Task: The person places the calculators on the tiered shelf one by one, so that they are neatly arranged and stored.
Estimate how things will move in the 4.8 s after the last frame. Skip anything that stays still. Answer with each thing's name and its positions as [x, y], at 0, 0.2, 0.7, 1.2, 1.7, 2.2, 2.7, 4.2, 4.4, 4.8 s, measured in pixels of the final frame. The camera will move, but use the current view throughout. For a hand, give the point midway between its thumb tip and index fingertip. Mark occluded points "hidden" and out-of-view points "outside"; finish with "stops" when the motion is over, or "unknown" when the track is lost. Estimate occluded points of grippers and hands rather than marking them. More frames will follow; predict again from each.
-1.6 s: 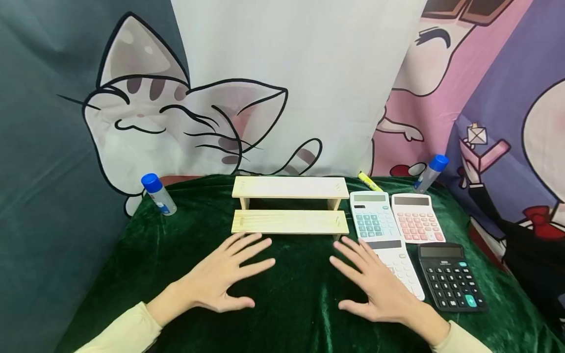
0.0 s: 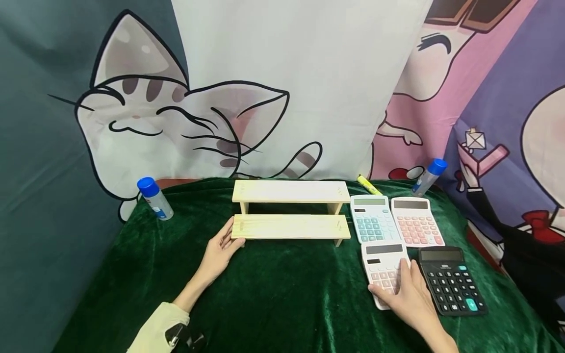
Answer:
white calculator with pale pink keys: [389, 275] [389, 274] [389, 270] [373, 248] [336, 211] [290, 191] [269, 183] stops
right hand: [389, 274] [387, 275] [386, 272] [371, 254] [335, 220] [289, 199] [266, 191] [269, 205] stops

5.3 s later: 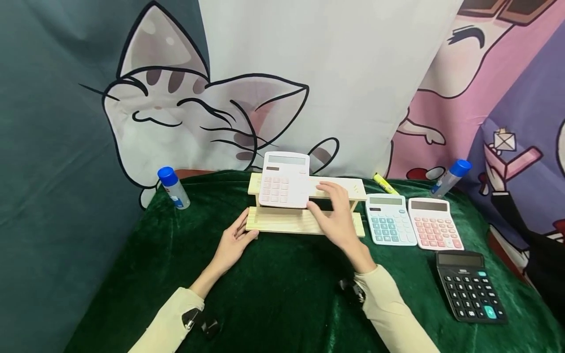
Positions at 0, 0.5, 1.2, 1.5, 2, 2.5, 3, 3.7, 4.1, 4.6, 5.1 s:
black calculator: [470, 286] [470, 286] [467, 283] [466, 283] [467, 285] [463, 281] [441, 258] [388, 217] [363, 199] [342, 187] [340, 185]
right hand: [312, 197] [385, 219] [467, 253] [465, 265] [461, 270] [456, 267] [438, 242] [385, 202] [358, 187] [336, 175] [340, 172]

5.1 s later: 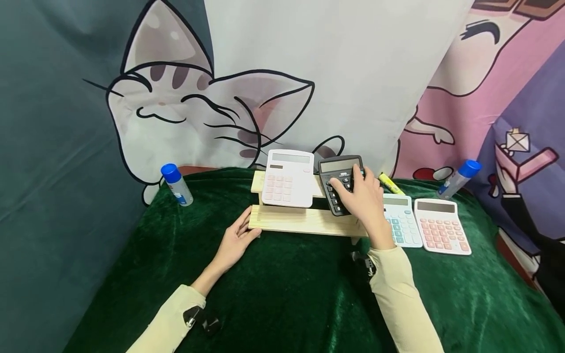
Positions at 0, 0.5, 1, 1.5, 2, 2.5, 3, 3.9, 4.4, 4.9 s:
right hand: [345, 171] [349, 200] [341, 201] [333, 200] [331, 199] [337, 193] [389, 183] [386, 212] [389, 219] [387, 221]

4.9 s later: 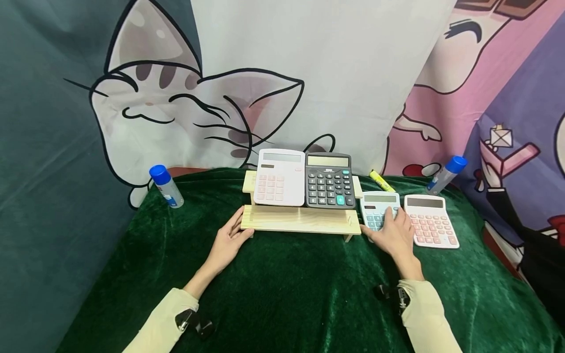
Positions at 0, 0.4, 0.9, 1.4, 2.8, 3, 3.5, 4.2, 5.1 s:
light blue calculator: [382, 216] [383, 217] [384, 211] [394, 195] [296, 217] [271, 244] [265, 251] [285, 232] [281, 223]
right hand: [378, 218] [377, 217] [383, 211] [395, 197] [296, 228] [270, 253] [262, 263] [278, 237] [286, 236]

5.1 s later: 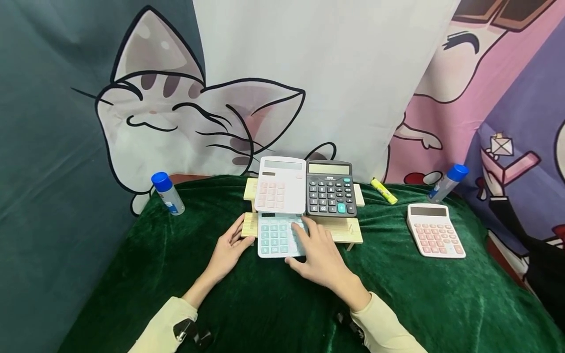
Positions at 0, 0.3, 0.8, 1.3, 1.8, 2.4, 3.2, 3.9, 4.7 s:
pink calculator with darker pink keys: [435, 230] [435, 230] [435, 230] [435, 230] [435, 230] [434, 230] [433, 227] [414, 209] [389, 206]
right hand: [287, 243] [287, 244] [286, 243] [309, 252] [408, 218] [433, 230] [434, 231] [414, 214] [387, 214]

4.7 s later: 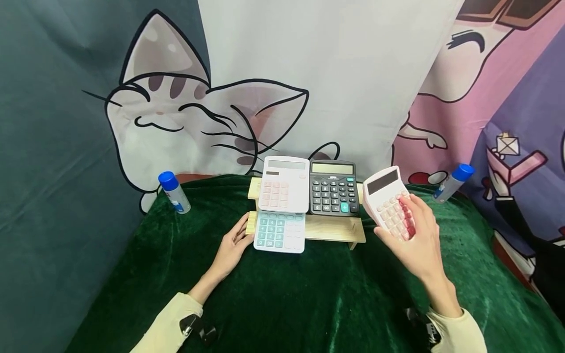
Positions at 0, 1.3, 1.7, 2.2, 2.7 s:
pink calculator with darker pink keys: [391, 205] [329, 257] [347, 254] [342, 237] [339, 236]
right hand: [390, 213] [328, 271] [346, 266] [340, 246] [340, 247]

